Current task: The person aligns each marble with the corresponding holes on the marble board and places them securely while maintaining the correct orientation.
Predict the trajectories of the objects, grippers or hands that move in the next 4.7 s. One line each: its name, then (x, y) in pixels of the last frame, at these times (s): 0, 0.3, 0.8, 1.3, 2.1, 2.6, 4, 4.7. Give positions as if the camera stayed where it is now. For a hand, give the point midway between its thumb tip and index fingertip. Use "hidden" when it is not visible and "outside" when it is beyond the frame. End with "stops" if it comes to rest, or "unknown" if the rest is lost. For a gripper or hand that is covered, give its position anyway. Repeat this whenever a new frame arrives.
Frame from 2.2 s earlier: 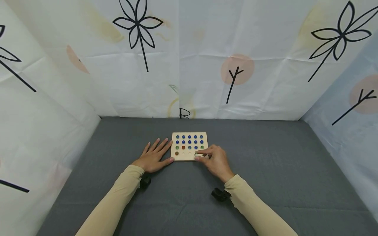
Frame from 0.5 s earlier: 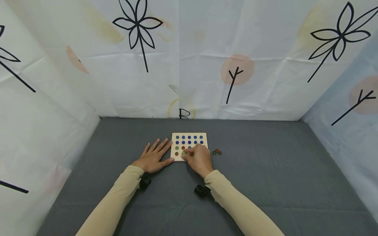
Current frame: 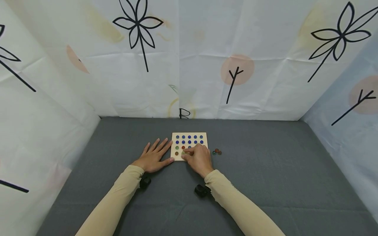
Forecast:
red-brown glass marble: (220, 153) (220, 153) (220, 153) hidden hidden hidden (220, 152) (212, 152)
right hand: (181, 154) (181, 154) (183, 154) (190, 154) (207, 153) (215, 153) (219, 153) (211, 154)

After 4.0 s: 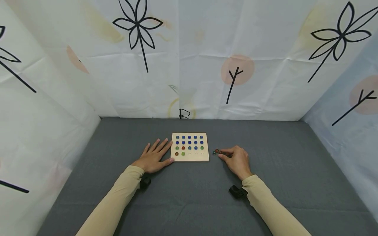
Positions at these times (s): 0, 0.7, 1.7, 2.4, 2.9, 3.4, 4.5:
red-brown glass marble: (220, 153) (212, 153) (199, 154) (193, 155) (191, 154) stops
right hand: (219, 154) (211, 154) (198, 155) (190, 157) (188, 155) (187, 155) (196, 154)

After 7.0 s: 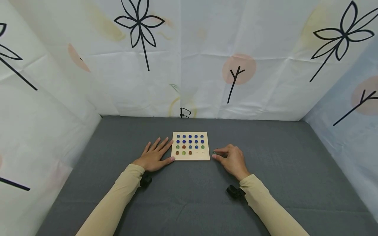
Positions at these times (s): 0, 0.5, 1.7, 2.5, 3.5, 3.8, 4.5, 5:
green glass marble: (214, 153) (207, 153) (198, 153) stops
right hand: (213, 155) (205, 154) (196, 154) (196, 154) (206, 152) (210, 152) (215, 151) (215, 152)

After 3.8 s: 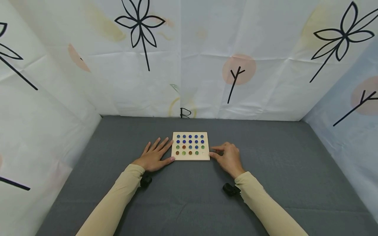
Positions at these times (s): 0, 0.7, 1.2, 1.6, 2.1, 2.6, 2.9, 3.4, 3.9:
red-brown glass marble: hidden (218, 150) (218, 151) (218, 151) (214, 153) (207, 153) (207, 154) (204, 153) (203, 153)
right hand: (210, 152) (215, 152) (216, 152) (215, 152) (213, 154) (206, 155) (204, 156) (202, 155) (201, 155)

